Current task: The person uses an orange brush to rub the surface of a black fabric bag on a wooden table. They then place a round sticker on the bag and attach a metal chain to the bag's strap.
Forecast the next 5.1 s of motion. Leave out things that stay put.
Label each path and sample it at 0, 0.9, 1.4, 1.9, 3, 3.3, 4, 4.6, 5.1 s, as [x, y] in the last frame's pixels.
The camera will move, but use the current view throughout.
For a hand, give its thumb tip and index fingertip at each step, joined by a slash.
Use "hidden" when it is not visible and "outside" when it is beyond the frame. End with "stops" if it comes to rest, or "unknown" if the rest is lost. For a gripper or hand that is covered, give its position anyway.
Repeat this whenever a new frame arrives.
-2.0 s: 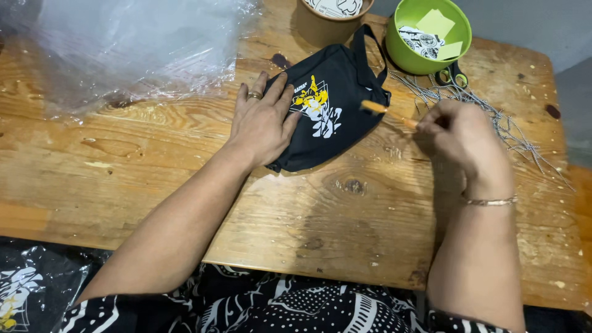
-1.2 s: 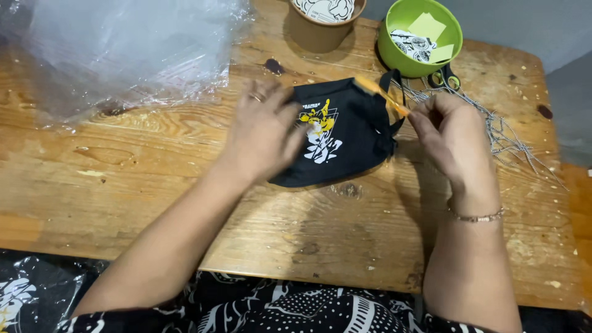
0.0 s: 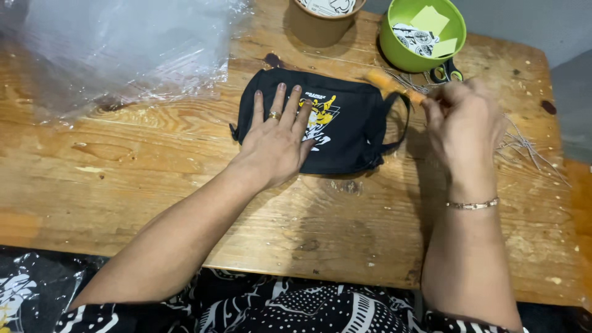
orange toothbrush: [411, 95] [370, 162] [401, 136] [377, 141] [344, 127] [363, 106] [405, 101] [380, 143] [407, 111]
left hand: [315, 141]/[309, 102] [315, 143]/[309, 103] [313, 143]/[309, 103] [315, 142]/[306, 94] [298, 108]/[281, 63] [303, 109]/[283, 64] [306, 110]/[286, 69] [311, 113]/[303, 90] [312, 116]/[302, 91]
right hand: [423, 101]/[432, 102] [384, 163]/[388, 163] [420, 133]/[417, 143] [396, 144]/[397, 147] [347, 129]/[350, 129] [386, 117]/[385, 123] [422, 111]/[427, 111] [400, 145]/[402, 156] [431, 116]/[430, 124]

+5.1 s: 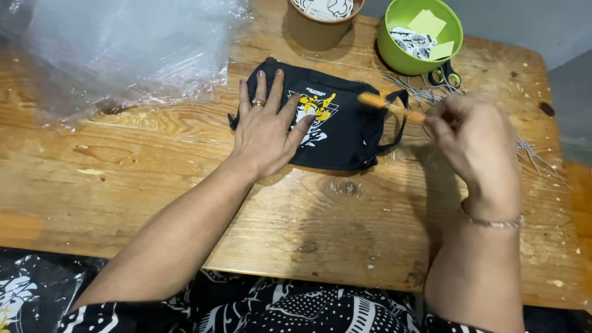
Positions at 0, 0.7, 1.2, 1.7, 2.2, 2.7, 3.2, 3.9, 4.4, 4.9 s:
orange toothbrush: [405, 113] [407, 122] [381, 147] [406, 131] [385, 144] [410, 99] [378, 93] [313, 125] [322, 115] [362, 107]
left hand: [311, 118]/[301, 94] [312, 119]/[300, 93] [313, 125]/[298, 92] [313, 126]/[297, 91] [321, 140]/[298, 91] [323, 135]/[294, 77] [311, 120]/[283, 68] [287, 113]/[254, 50] [306, 120]/[272, 57] [327, 129]/[288, 84]
right hand: [429, 118]/[428, 126] [430, 130]/[428, 130] [402, 146]/[398, 156] [432, 135]/[433, 139] [401, 146]/[402, 150] [431, 106]/[430, 105] [395, 101]/[395, 104] [327, 134]/[318, 127] [333, 125]/[325, 116] [380, 123]/[376, 116]

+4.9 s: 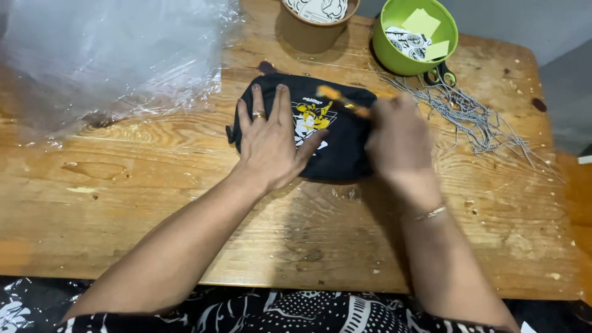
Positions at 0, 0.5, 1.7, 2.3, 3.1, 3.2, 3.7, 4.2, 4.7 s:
black printed fabric bag: [310, 128] [309, 126] [307, 124] [314, 134] [304, 177] [305, 182] [307, 192] [294, 190] [292, 187]
orange toothbrush: [361, 111] [406, 115] [380, 106] [421, 128] [415, 142] [415, 142] [415, 142] [415, 142] hidden
left hand: [327, 135]/[284, 90] [319, 132]/[291, 96] [318, 129]/[287, 94] [306, 130]/[270, 128] [321, 161]/[307, 131] [320, 170]/[314, 125] [322, 187]/[319, 140] [307, 189]/[305, 154] [304, 190]/[318, 118]
right hand: [379, 126]/[374, 118] [426, 123]/[425, 119] [396, 116]/[393, 118] [441, 143]/[427, 144] [323, 123]/[322, 97] [319, 122]/[321, 96] [312, 114]/[316, 109] [328, 88]/[329, 84] [343, 75]/[347, 78]

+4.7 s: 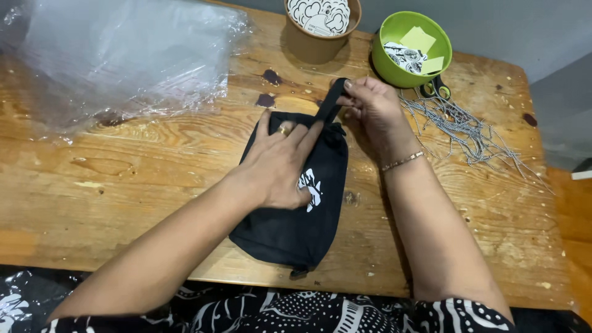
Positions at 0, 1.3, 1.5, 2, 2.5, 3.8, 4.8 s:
orange toothbrush: hidden [373, 122] [363, 131] [362, 133] [381, 106] [388, 104] [412, 121]
left hand: [304, 193]/[319, 125] [318, 175]/[317, 115] [319, 175]/[317, 115] [320, 174]/[321, 118] stops
right hand: [344, 85]/[347, 89] [383, 127]/[377, 123] [364, 131]/[362, 123] [358, 142]/[356, 134] [387, 119]/[390, 110] [395, 115]/[395, 112] [415, 128]/[418, 125]

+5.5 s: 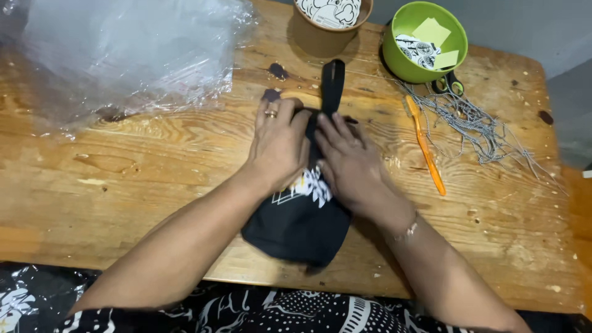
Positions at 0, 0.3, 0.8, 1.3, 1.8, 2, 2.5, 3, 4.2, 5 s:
black printed fabric bag: [302, 187] [321, 167] [325, 167] [323, 159] [323, 159] [323, 159] [328, 164] [328, 162] [332, 171] [331, 171]
left hand: [305, 139]/[310, 116] [295, 140]/[308, 106] [303, 150]/[287, 130] [311, 152]/[296, 121] [304, 150]/[306, 118] [303, 147]/[297, 104] [280, 120]/[283, 115] [267, 125]/[277, 104] [264, 132]/[280, 116] [272, 116]/[284, 117]
right hand: [321, 162]/[315, 134] [311, 168]/[325, 123] [352, 155]/[371, 153] [375, 141]/[379, 119] [359, 148]/[370, 135] [356, 139]/[358, 121] [375, 130]/[368, 114] [377, 129]/[371, 114] [308, 160]/[309, 131] [281, 188]/[274, 152]

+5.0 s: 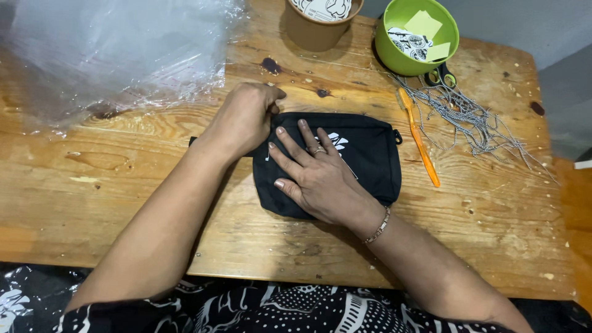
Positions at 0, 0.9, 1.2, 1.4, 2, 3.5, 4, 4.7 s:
round skull-and-crossbones sticker tag: hidden hidden hidden hidden outside [328, 120] [326, 137] [332, 166]
left hand: [267, 111]/[279, 111] [282, 105]/[286, 85] [290, 105]/[286, 90] [294, 105]/[291, 90] outside [329, 121]/[322, 109] [333, 130]/[331, 123] [336, 142]/[336, 136]
right hand: [277, 183]/[269, 146] [279, 184]/[275, 145] [290, 174]/[285, 146] [324, 132]/[319, 126] [322, 8]/outside [348, 126]/[347, 116] [344, 137]/[342, 128] [347, 147]/[341, 149]

